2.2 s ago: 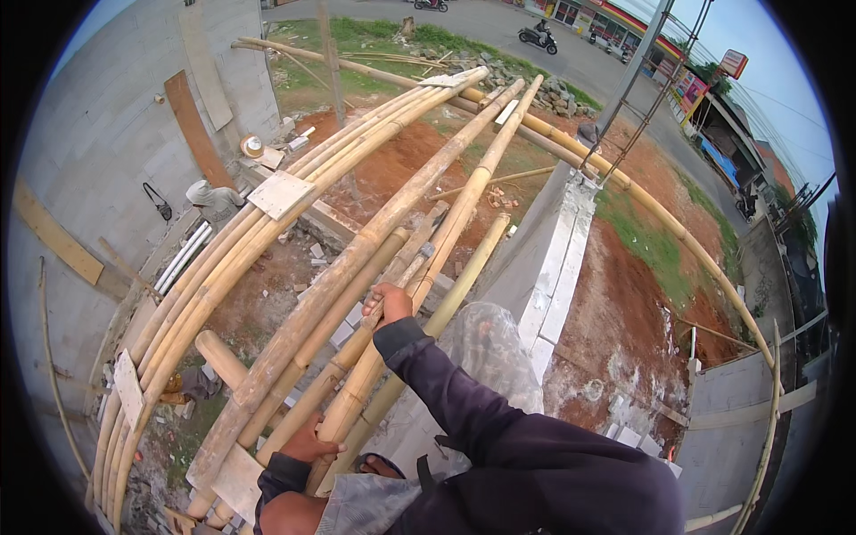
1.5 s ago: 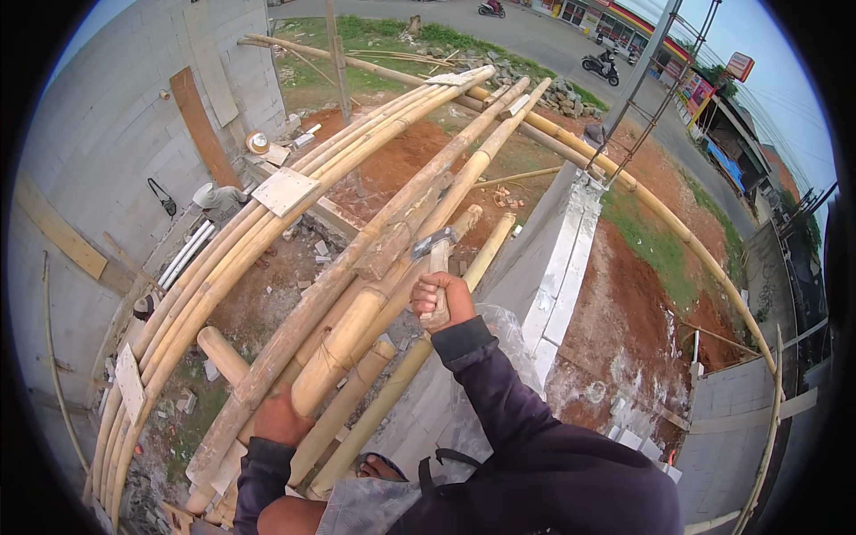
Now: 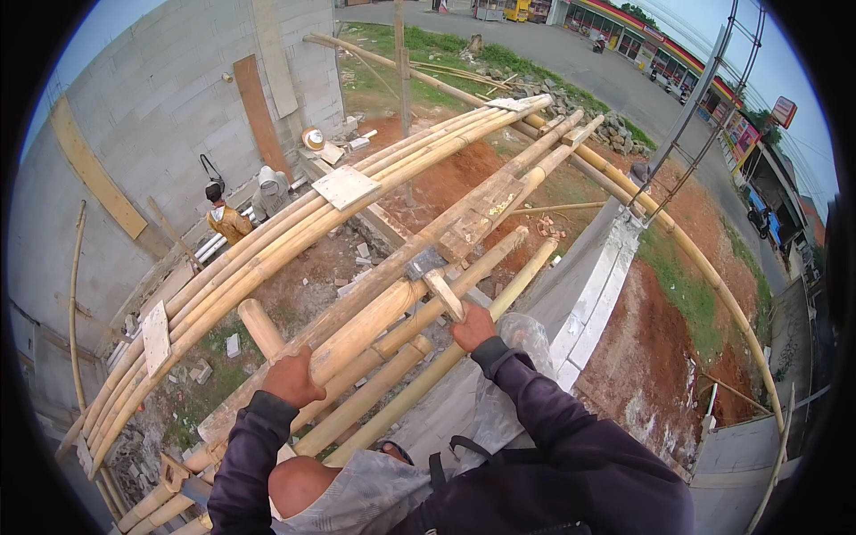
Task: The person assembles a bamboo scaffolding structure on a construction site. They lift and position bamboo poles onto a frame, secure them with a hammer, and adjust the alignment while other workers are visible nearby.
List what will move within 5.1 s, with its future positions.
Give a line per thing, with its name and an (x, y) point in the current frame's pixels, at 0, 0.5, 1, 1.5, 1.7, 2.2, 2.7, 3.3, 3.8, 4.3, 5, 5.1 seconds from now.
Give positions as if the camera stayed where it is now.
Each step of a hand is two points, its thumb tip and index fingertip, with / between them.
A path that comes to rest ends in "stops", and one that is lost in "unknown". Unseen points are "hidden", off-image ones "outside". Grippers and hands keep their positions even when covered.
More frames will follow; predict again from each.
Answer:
long yellow bamboo pole: (401, 294) (403, 300) (396, 314) (382, 243) (401, 192) (408, 203) (387, 214) (389, 209) (393, 207) (396, 257) (395, 276) (394, 252)
wooden-handled hatchet: (439, 285) (457, 275) (439, 310) (455, 238) (480, 188) (481, 191) (454, 211) (444, 192) (432, 191) (419, 236) (411, 269) (393, 273)
long weathered wooden block: (479, 218) (475, 224) (460, 245) (475, 180) (513, 143) (517, 146) (501, 159) (484, 154) (475, 157) (448, 195) (459, 195) (469, 170)
short pale wooden block: (572, 135) (563, 137) (552, 141) (570, 130) hidden hidden hidden (601, 130) (597, 129) (580, 129) stops
left hand: (322, 393)/(308, 363) (325, 392)/(307, 371) (317, 415)/(295, 403) (146, 400)/(140, 358) (84, 361)/(86, 317) (102, 375)/(99, 337) (102, 370)/(107, 340) (116, 343)/(121, 329) (128, 339)/(131, 325) (190, 397)/(193, 389) (205, 436)/(201, 412) (176, 421)/(169, 389)
right hand: (453, 325)/(454, 311) (487, 309)/(486, 300) (455, 346)/(454, 334) (468, 287)/(470, 268) (488, 230)/(500, 217) (519, 235)/(511, 216) (479, 250)/(480, 231) (488, 227)/(486, 220) (475, 218)/(472, 211) (459, 250)/(458, 242) (452, 299)/(445, 281) (433, 308)/(430, 287)

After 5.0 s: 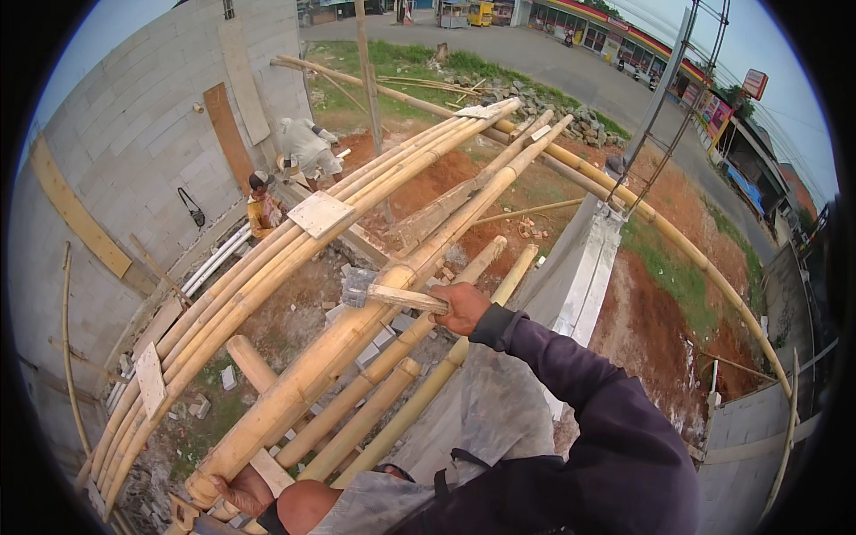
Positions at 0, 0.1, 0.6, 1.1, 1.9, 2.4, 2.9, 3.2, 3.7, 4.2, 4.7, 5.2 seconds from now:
long yellow bamboo pole: (377, 301) (372, 278) (350, 183) (342, 132) (378, 138) (380, 168) (383, 307) (384, 305) (371, 254) (398, 226) (407, 267) (389, 305)
wooden-handled hatchet: (391, 294) (373, 302) (473, 189) (559, 155) (512, 159) (541, 217) (523, 258) (496, 246) (466, 272) (542, 314) (569, 380) (512, 261)
long weathered wooden block: (431, 217) (436, 192) (477, 118) (501, 80) (563, 60) (467, 180) (437, 262) (433, 260) (441, 272) (506, 291) (568, 356) (570, 355)
left hand: (210, 476)/(203, 452) (180, 466)/(170, 434) (51, 375)/(46, 317) unknown
right hand: (435, 320)/(426, 303) (416, 333)/(411, 312) (482, 249)/(490, 223) (555, 202)/(560, 183) (537, 198)/(531, 177) (521, 255)/(523, 250) (497, 281)/(501, 281) (475, 281)/(489, 275) (457, 308)/(473, 292) (519, 337)/(535, 335) (554, 395)/(565, 396) (474, 274)/(477, 273)

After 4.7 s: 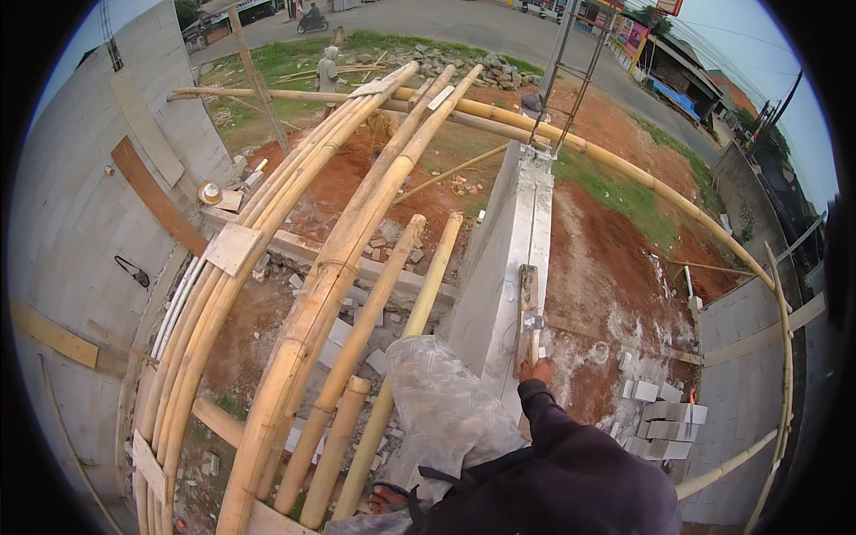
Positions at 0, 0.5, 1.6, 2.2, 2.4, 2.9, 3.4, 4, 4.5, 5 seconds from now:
long yellow bamboo pole: (332, 274) (325, 320) (327, 307) (304, 333) (294, 343) (337, 274) (336, 275) (344, 274) (329, 276) (344, 298)
wooden-handled hatchet: (535, 341) (427, 246) (371, 267) (293, 368) (245, 436) (312, 359) (330, 357) (325, 372) (405, 278) (369, 313)
short pale wooden block: (440, 98) (400, 118) (400, 117) (380, 128) (400, 117) (468, 93) (466, 83) (463, 86) (451, 111) (426, 170)
right hand: (524, 361)/(535, 359) (388, 273)/(393, 269) (342, 323)/(352, 319) (282, 416)/(287, 411) (254, 480)/(258, 475) (276, 395)/(287, 388) (283, 377)/(287, 377) (289, 396)/(294, 399) (377, 282)/(371, 284) (338, 318)/(333, 318)

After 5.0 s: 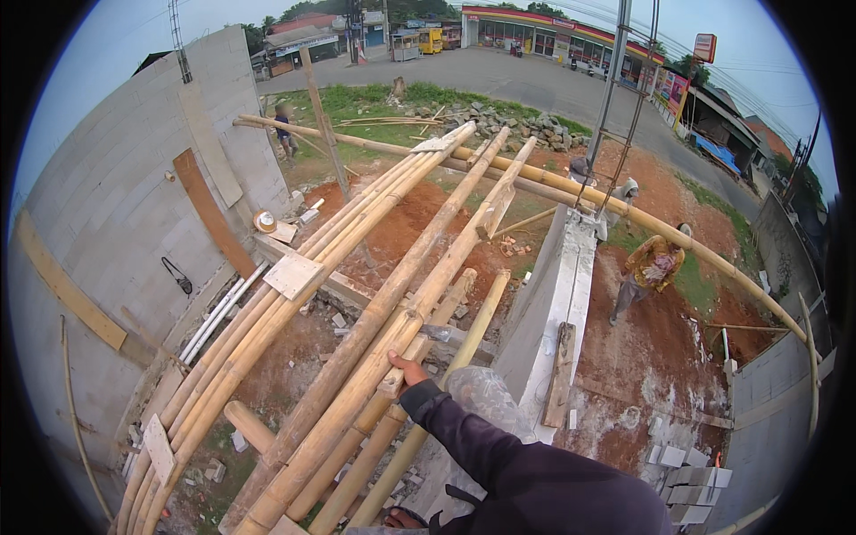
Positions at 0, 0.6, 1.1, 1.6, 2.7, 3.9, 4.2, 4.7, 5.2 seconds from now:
long yellow bamboo pole: (396, 334) (394, 339) (371, 335) (373, 325) (373, 343) (398, 332) (396, 335) (402, 325) (397, 325)
wooden-handled hatchet: (417, 350) (404, 383) (498, 293) (470, 291) (496, 254) (521, 217) (544, 221) (602, 150) (515, 229)
short pale wooden block: (484, 228) (467, 260) (459, 258) (479, 252) stops
right hand: (389, 351)/(383, 351) (378, 390)/(372, 395) (486, 328)/(496, 313) (467, 308)/(466, 312) (488, 275)/(494, 270) (511, 239)/(519, 236) (513, 235)/(527, 233) (567, 180)/(575, 181) (503, 247)/(503, 251)

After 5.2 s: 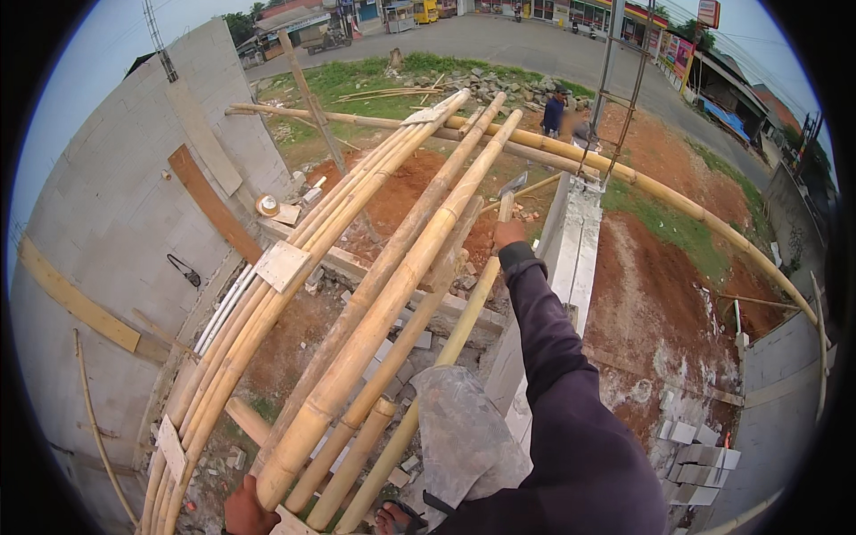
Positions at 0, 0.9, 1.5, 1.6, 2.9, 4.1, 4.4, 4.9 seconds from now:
long yellow bamboo pole: (379, 318) (370, 324) (374, 322) (372, 327) (277, 480) (268, 475) (331, 392) (369, 334)
wooden-handled hatchet: (507, 205) (499, 227) (482, 321) (493, 323) (435, 348) (430, 362) (395, 357) (387, 332)
left hand: (273, 515)/(251, 475) (278, 513)/(255, 472) (277, 511)/(263, 486) (277, 511)/(264, 486) (315, 491)/(292, 479) (318, 450)/(295, 439) (273, 458)/(264, 466) (277, 474)/(258, 471)
right hand: (493, 225)/(495, 230) (484, 256)/(484, 258) (471, 350)/(473, 352) (482, 354)/(484, 355) (413, 360)/(413, 347) (410, 366)/(417, 354) (374, 356)/(383, 354) (373, 344)/(390, 338)

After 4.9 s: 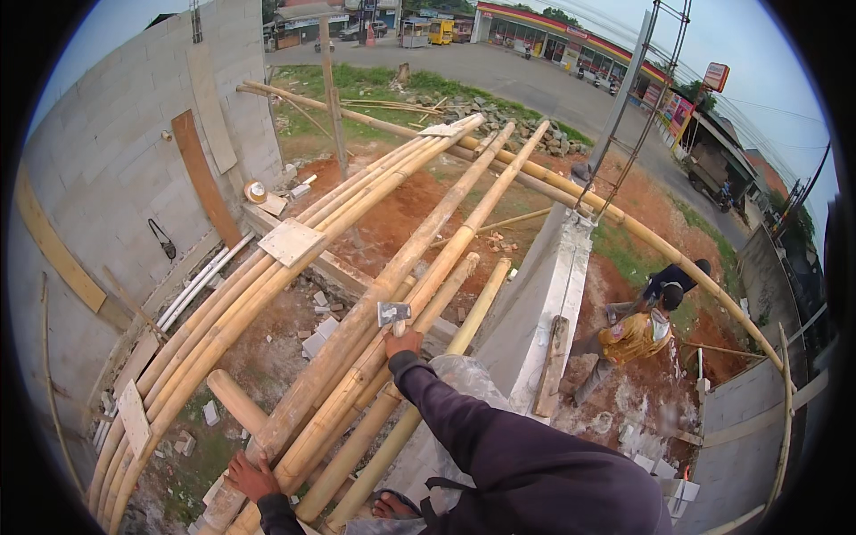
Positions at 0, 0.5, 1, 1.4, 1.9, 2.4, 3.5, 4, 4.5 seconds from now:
wooden-handled hatchet: (396, 321) (430, 290) (389, 289) (342, 299) (347, 301) (373, 310) (379, 295) (409, 275) (525, 399)
left hand: (261, 459)/(240, 454) (254, 458)/(234, 454) (285, 475)/(243, 454) (288, 484)/(248, 456) (283, 484)/(238, 453) (263, 457)/(236, 449) (267, 456)/(241, 446) (301, 472)/(273, 453) (280, 476)/(260, 451)
right hand: (381, 331)/(397, 328) (411, 294)/(422, 297) (395, 303)/(405, 291) (347, 310)/(355, 293) (357, 314)/(361, 294) (380, 326)/(383, 299) (381, 310)/(388, 288) (401, 290)/(406, 291) (522, 412)/(534, 402)

